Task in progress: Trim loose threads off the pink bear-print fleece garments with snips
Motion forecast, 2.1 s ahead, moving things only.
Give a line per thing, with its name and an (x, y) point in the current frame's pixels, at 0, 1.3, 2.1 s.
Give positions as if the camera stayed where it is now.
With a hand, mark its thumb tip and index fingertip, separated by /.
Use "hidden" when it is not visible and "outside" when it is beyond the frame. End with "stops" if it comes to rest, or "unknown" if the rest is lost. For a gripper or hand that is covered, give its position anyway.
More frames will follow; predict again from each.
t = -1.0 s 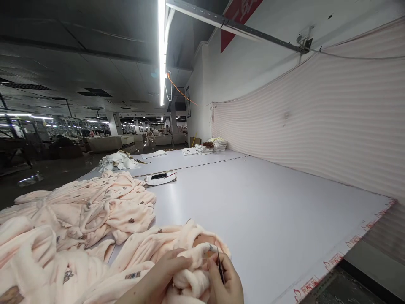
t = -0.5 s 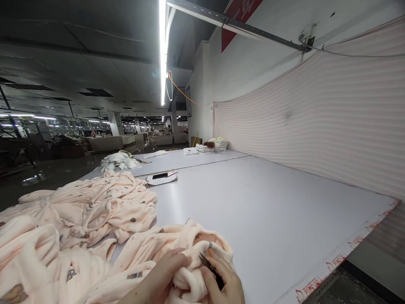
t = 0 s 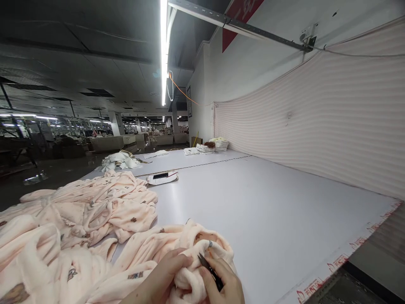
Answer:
left hand: (192, 257)/(196, 254) (193, 250)/(191, 246) (196, 268)/(196, 259)

